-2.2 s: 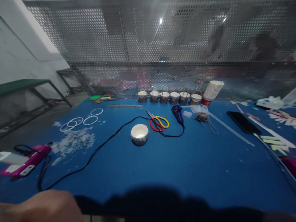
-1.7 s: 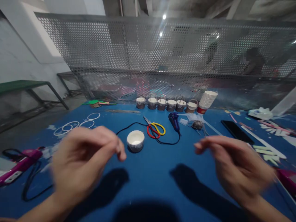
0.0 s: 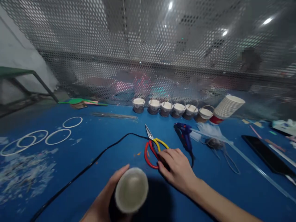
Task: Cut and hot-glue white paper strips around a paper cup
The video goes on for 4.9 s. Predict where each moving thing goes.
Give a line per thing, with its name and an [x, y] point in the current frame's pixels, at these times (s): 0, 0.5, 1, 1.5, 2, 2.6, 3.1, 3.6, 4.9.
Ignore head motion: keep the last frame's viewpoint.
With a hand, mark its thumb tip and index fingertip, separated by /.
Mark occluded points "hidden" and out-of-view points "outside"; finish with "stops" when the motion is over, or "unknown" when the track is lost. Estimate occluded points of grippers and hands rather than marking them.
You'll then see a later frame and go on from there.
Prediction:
short foil-wrapped paper cup: [131, 192] [141, 194] [142, 193] [141, 193] [143, 195] [142, 199] [139, 203] stops
blue hot glue gun with black cord: [184, 134] [184, 134] [184, 134] [184, 134] [184, 134] [178, 138] [173, 142] [174, 136] [174, 134]
left hand: [128, 203]/[126, 168] [137, 213]/[140, 167] [137, 218]/[139, 168] [137, 218]/[139, 165] outside/[141, 167] outside/[140, 167] [121, 170]/[128, 158] [125, 150]/[124, 135] unknown
right hand: [160, 160]/[157, 155] [162, 147]/[156, 145] [159, 131]/[158, 130] [150, 129]/[151, 125] [151, 126]/[153, 121] [153, 109]/[156, 106] [138, 107]/[140, 106] [110, 139]/[123, 142] unknown

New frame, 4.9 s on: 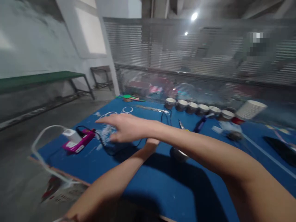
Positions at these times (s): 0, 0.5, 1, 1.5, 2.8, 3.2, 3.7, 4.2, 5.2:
short foil-wrapped paper cup: [179, 155] [179, 155] [180, 146] [179, 146] [186, 151] [185, 152] [189, 152] [171, 131] [170, 131]
blue hot glue gun with black cord: [200, 125] [200, 125] [201, 116] [203, 122] stops
small clear plastic piece: [217, 129] [217, 129] [217, 129] hidden [256, 126] [253, 136] [254, 140] stops
right hand: [112, 134]/[97, 124] [209, 138]/[204, 134] [197, 121]/[199, 119] [207, 124]/[209, 121] [265, 126]/[268, 124] [265, 130]/[262, 130] [235, 133]/[229, 131] [224, 143]/[217, 142] [213, 146]/[207, 146]

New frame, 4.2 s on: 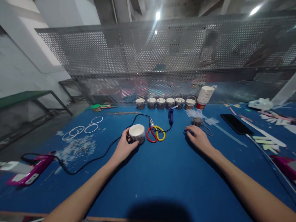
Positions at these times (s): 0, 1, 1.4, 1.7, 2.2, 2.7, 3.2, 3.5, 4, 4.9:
left hand: [139, 141]/[134, 128] [120, 138]/[122, 139] [122, 137]/[120, 135] unknown
right hand: [188, 132]/[184, 132] [181, 136]/[177, 137] [180, 135]/[176, 137] [179, 135]/[177, 137] [179, 136]/[177, 138] [159, 137]/[155, 136] [139, 137]/[137, 139] [143, 135]/[141, 137] [151, 139]/[146, 139] [167, 117]/[170, 113]

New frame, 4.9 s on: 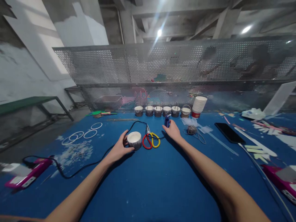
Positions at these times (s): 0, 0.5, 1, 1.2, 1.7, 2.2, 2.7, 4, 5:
short foil-wrapped paper cup: [135, 141] [128, 140] stops
blue hot glue gun with black cord: [167, 121] [176, 118] [175, 121] stops
red and yellow scissors: [151, 139] [151, 139] [151, 139] [151, 139] [151, 139] [151, 139] [151, 139] [153, 135] [122, 127]
left hand: [133, 147]/[128, 130] [129, 146]/[123, 133] [128, 150]/[125, 134] [119, 146]/[121, 137] [114, 146]/[117, 144] [114, 143]/[116, 141] [118, 142]/[120, 141] [115, 147]/[119, 142] [113, 148]/[122, 146]
right hand: [163, 125]/[167, 121] [172, 122]/[174, 118] [173, 125]/[175, 123] [174, 124]/[175, 122] [178, 122]/[181, 124] [161, 136]/[161, 138] [156, 137]/[154, 136] [154, 139]/[154, 137] [128, 128]/[129, 128]

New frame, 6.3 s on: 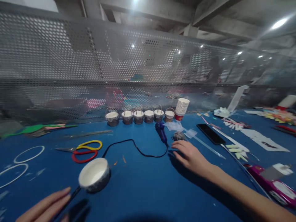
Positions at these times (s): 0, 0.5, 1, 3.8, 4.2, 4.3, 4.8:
short foil-wrapped paper cup: [95, 175] [95, 175] [96, 175] [154, 181] stops
thin silver wire strip: hidden hidden hidden [81, 114] [89, 141] [102, 144] [110, 153]
right hand: [175, 152]/[170, 150] [192, 144]/[189, 142] [190, 148]/[185, 146] unknown

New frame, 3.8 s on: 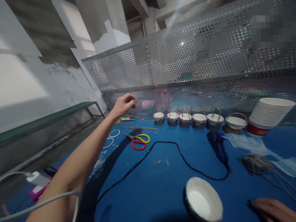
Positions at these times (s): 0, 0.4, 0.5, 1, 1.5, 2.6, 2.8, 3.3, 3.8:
short foil-wrapped paper cup: [203, 200] [203, 200] [203, 200] [203, 200] [195, 197] [198, 206] [198, 206] [191, 188] [186, 155]
thin silver wire strip: [139, 110] [143, 132] [151, 138] [156, 147] [150, 150] outside outside [189, 170] [186, 189]
left hand: [133, 103]/[135, 102] [123, 117]/[126, 114] [125, 129]/[127, 123] [135, 147]/[132, 143] [131, 146]/[126, 144] [153, 174]/[157, 175] outside [176, 202]/[176, 201] [183, 212]/[182, 207]

